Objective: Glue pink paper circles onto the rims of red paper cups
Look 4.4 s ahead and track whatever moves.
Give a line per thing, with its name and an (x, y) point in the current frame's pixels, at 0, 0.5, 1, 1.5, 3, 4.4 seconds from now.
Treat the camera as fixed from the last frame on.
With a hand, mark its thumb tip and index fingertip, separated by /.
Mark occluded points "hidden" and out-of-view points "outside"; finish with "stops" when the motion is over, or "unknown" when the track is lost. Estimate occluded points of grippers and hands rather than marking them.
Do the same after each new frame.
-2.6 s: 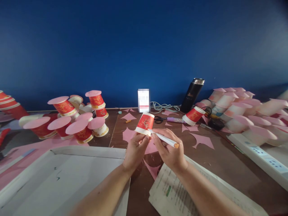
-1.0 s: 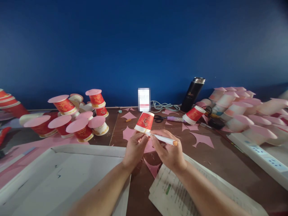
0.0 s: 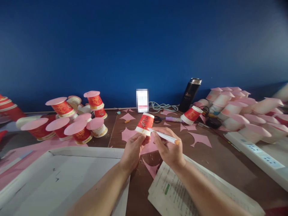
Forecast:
left hand: (146, 134)/(149, 137) (147, 135)/(150, 138) (146, 133)/(148, 138) (144, 133)/(146, 136) (141, 132)/(142, 132) (139, 132)/(140, 130)

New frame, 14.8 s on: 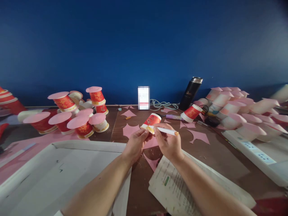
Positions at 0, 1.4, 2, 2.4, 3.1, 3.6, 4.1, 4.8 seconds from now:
left hand: (150, 130)/(152, 130) (147, 127)/(148, 131) (148, 127)/(150, 130) (149, 129)/(152, 130) (149, 129)/(152, 131) (144, 126)/(146, 126) (146, 128)/(149, 128) (148, 128)/(151, 129)

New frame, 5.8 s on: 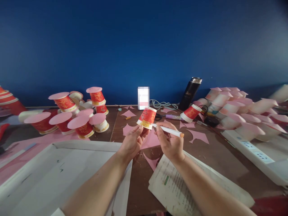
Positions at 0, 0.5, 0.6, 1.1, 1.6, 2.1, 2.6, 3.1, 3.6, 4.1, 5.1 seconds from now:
red paper cup: (147, 118) (149, 119) (149, 120) (146, 118) (146, 118) (148, 118) (148, 119) (147, 117) (155, 121) (150, 125) (144, 126)
white marker with orange end: (169, 130) (166, 131) (165, 131) (169, 131) (164, 132) (163, 132) (163, 132) (173, 127) (169, 123) (163, 129) (157, 129)
left hand: (144, 125)/(145, 124) (146, 127)/(149, 126) (146, 127)/(149, 126) (141, 125)/(143, 123) (142, 126)/(143, 125) (145, 126)/(147, 126) (146, 127)/(149, 126) (143, 125)/(145, 124) (149, 130)/(153, 127) (155, 134)/(157, 128) (148, 128)/(151, 124)
right hand: (158, 129)/(157, 124) (156, 130)/(154, 125) (156, 130)/(154, 125) (158, 130)/(157, 123) (154, 131)/(152, 127) (154, 132)/(151, 128) (154, 131)/(152, 126) (166, 123)/(166, 118) (160, 121)/(162, 118) (154, 125)/(157, 122) (150, 127)/(153, 123)

